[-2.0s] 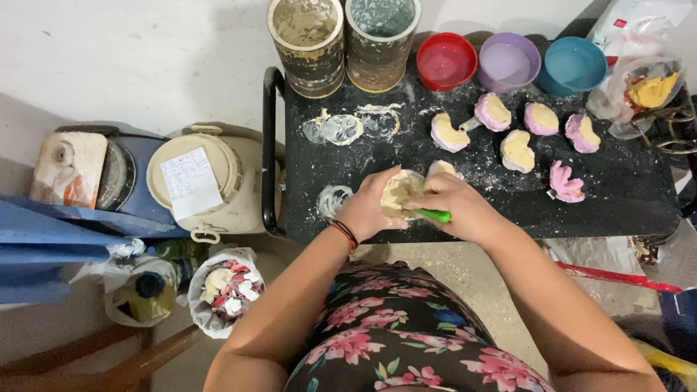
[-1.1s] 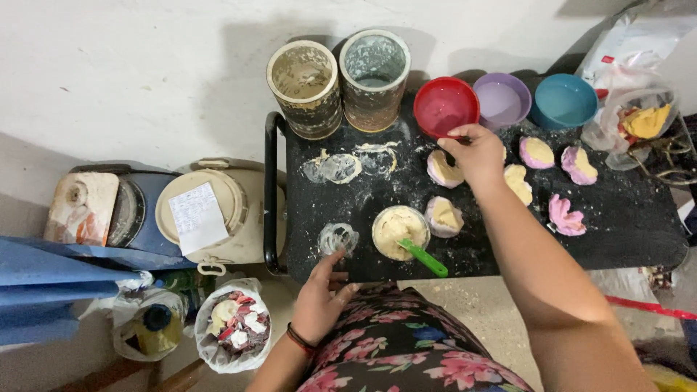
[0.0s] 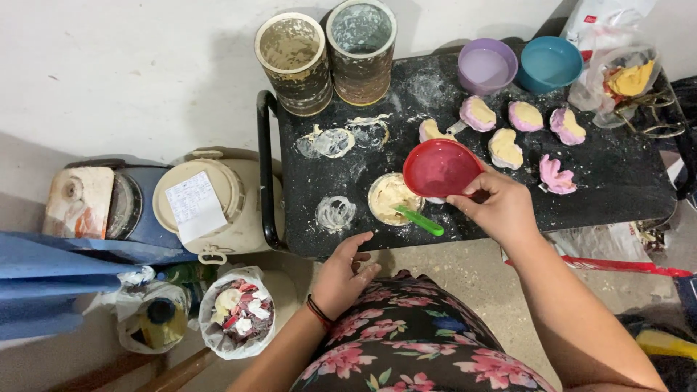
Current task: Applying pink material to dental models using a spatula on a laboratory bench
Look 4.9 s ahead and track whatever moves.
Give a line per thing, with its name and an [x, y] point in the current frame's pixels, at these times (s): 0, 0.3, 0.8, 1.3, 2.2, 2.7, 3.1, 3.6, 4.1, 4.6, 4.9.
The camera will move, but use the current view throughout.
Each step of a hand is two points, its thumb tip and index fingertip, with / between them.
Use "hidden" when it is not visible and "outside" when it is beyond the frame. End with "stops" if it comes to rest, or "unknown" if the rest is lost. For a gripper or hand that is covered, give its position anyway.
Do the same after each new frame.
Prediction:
green-handled spatula: [416, 219] [416, 219] [416, 219] [416, 219] [417, 217] [420, 215] [423, 188] [426, 186] [431, 190] [419, 190] [414, 185]
red plastic bowl: [441, 170] [444, 169] [445, 167] [428, 87] [424, 71] stops
left hand: [376, 264]/[371, 233] [376, 264]/[371, 233] [376, 262]/[371, 231] [354, 261]/[348, 231] [402, 230]/[387, 170] [404, 231]/[385, 172] [403, 232]/[384, 171] [403, 228]/[384, 172] [403, 228]/[383, 172] [396, 231]/[372, 171] [384, 230]/[363, 171]
right hand: [448, 202]/[462, 192] [450, 198]/[464, 189] [454, 197]/[468, 188] [424, 114]/[434, 114] [408, 226]/[399, 212] [411, 220]/[401, 214] [416, 196]/[406, 190] [417, 194]/[404, 185] [421, 196]/[409, 190] [422, 178]/[425, 180] [423, 187]/[416, 177]

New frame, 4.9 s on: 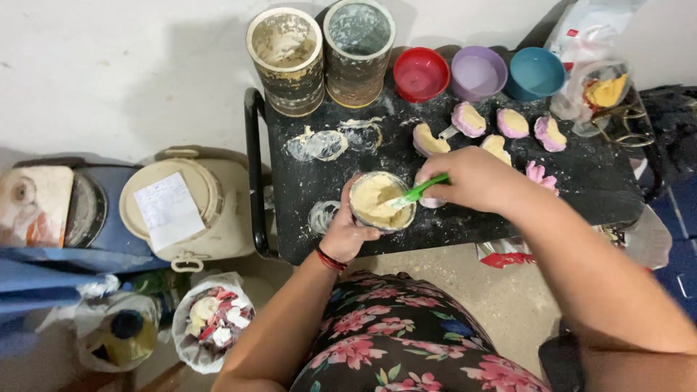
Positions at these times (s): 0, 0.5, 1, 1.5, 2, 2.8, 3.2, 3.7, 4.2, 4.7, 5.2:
small mixing bowl of yellow plaster: [382, 201] [398, 207] [394, 208] [390, 207] [390, 189] [420, 206] [435, 211] [482, 218] [519, 236] [509, 217] [498, 205]
green-handled spatula: [417, 192] [380, 176] [386, 177] [403, 181] [413, 208] [440, 194] [455, 197] hidden hidden hidden hidden
left hand: [384, 236]/[361, 176] [382, 185]/[391, 167] [376, 185]/[395, 170] [372, 189]/[388, 168] [370, 170]/[376, 156] [396, 179]/[418, 169] [412, 183]/[430, 174] [458, 200]/[464, 189] [494, 216]/[510, 206] [481, 194]/[495, 188] [479, 183]/[491, 179]
right hand: [426, 193]/[419, 183] [393, 157]/[406, 155] [410, 165]/[410, 161] [436, 173]/[430, 177] [416, 211]/[434, 221] [450, 194]/[464, 205] [476, 196]/[483, 206] [544, 233]/[548, 246] [575, 240]/[578, 254] [575, 224]/[577, 233] [545, 209]/[543, 222]

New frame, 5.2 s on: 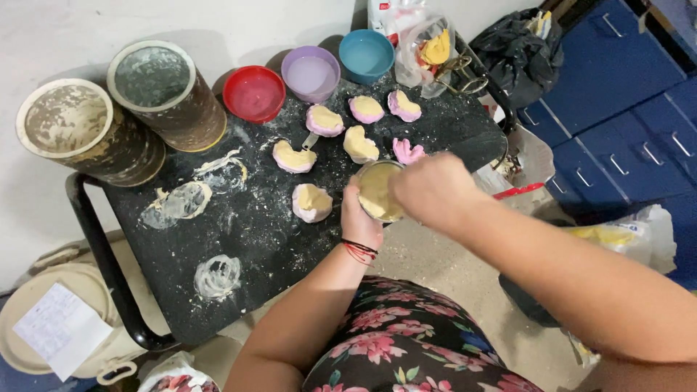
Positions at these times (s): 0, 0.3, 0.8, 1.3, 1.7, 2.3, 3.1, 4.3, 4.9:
small mixing bowl of yellow plaster: [380, 191] [379, 190] [391, 189] [411, 184] [426, 183] [419, 188] [386, 172] [419, 183] [410, 182]
green-handled spatula: hidden hidden [418, 174] [455, 179] [443, 180] [426, 163] [422, 193] [433, 160] [434, 173]
left hand: [354, 177]/[366, 168] [351, 176]/[363, 166] [357, 172]/[369, 161] [377, 169]/[386, 159] [391, 164]/[403, 153] [380, 158]/[408, 156] [355, 163]/[359, 153] [397, 166]/[394, 163] [382, 178]/[385, 157]
right hand: [410, 186]/[412, 198] [404, 192]/[409, 207] [429, 174]/[438, 178] [483, 182]/[468, 177] [465, 181]/[459, 188] [449, 171]/[436, 158] [444, 211]/[438, 202] [461, 158]/[473, 154] [454, 175]/[465, 183]

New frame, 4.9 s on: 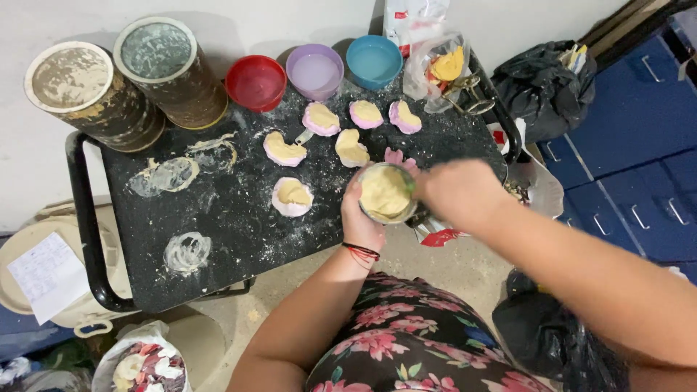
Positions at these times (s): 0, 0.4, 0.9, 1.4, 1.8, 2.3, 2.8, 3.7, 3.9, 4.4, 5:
small mixing bowl of yellow plaster: [388, 193] [383, 189] [395, 192] [407, 199] [400, 192] [401, 194] [366, 194] [261, 358] [270, 382] [323, 298] [370, 204]
green-handled spatula: [408, 186] [398, 201] hidden hidden hidden hidden [384, 188] [277, 291] [283, 334] [380, 256] [419, 186]
left hand: [358, 183]/[368, 164] [355, 177]/[365, 160] [367, 179]/[378, 162] [382, 173]/[394, 157] [377, 167]/[387, 151] [378, 165]/[389, 149] [334, 184]/[342, 164] outside/[232, 365] outside [291, 322]/[288, 290] [352, 221]/[338, 195]
right hand: [428, 191]/[438, 202] [421, 204]/[423, 214] [433, 188]/[441, 202] [439, 175]/[443, 181] [440, 196]/[443, 206] [443, 195]/[449, 208] [395, 173]/[396, 165] [294, 275]/[284, 268] [288, 323]/[308, 311] [385, 252]/[381, 274] [408, 215]/[401, 200]

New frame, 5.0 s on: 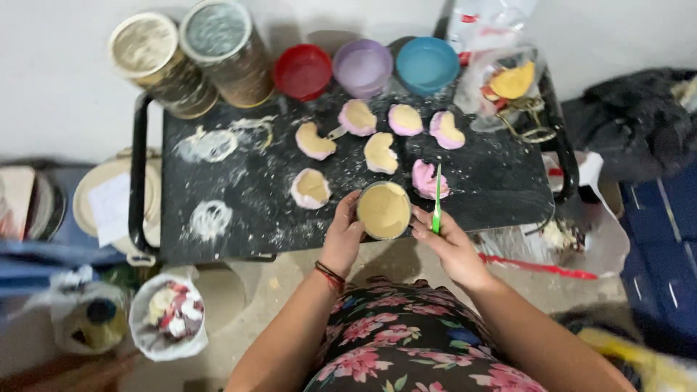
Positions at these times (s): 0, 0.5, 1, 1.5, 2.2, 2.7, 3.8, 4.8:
green-handled spatula: [437, 204] [437, 169] [456, 177] [462, 161] [465, 212] [423, 215] [425, 223] [431, 216]
pink dental impression tray: [428, 181] [426, 175] [434, 175] [436, 176] [424, 204] [332, 190] [344, 201] [367, 199]
left hand: [364, 223]/[357, 194] [351, 236]/[351, 204] [315, 221]/[296, 162] [316, 212]/[291, 155] [410, 220]/[414, 208] [327, 208]/[329, 207] [340, 220]/[336, 220] [358, 219]/[358, 216]
right hand: [417, 231]/[416, 214] [436, 199]/[442, 181] [457, 207]/[459, 210] [445, 206]/[462, 181] [425, 229]/[449, 208] [432, 235]/[436, 212] [459, 225]/[448, 225] [443, 229]/[451, 222]

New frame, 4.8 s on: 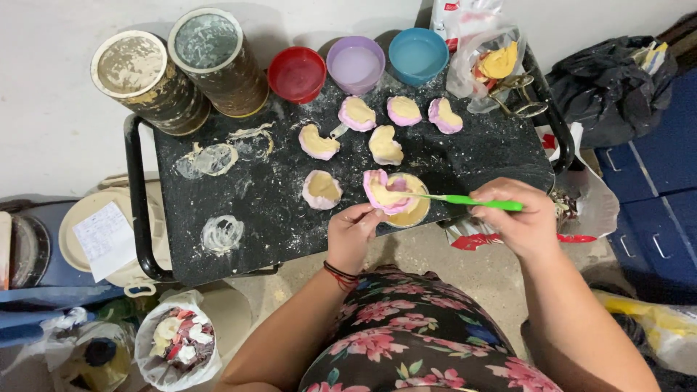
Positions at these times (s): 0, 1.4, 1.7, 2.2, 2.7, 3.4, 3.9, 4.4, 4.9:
green-handled spatula: [457, 199] [477, 201] [460, 207] [461, 190] [455, 191] [425, 211] [427, 195] [431, 198] [432, 199]
pink dental impression tray: [384, 193] [390, 195] [399, 199] [406, 201] [404, 203] [340, 191] [383, 209] [389, 216] [394, 221]
left hand: [379, 213]/[377, 211] [383, 213]/[379, 211] [392, 218]/[389, 215] [397, 221]/[397, 219] [391, 227]/[389, 225] [337, 210]/[335, 209] [379, 228]/[378, 226] [385, 233]/[386, 233] [388, 237]/[389, 236]
right hand: [471, 210]/[477, 201] [494, 214]/[497, 203] [470, 209]/[478, 204] [478, 190]/[484, 189] [474, 188]/[478, 188] [431, 208]/[436, 204] [438, 192]/[438, 189] [441, 193]/[443, 191] [439, 198]/[442, 195]

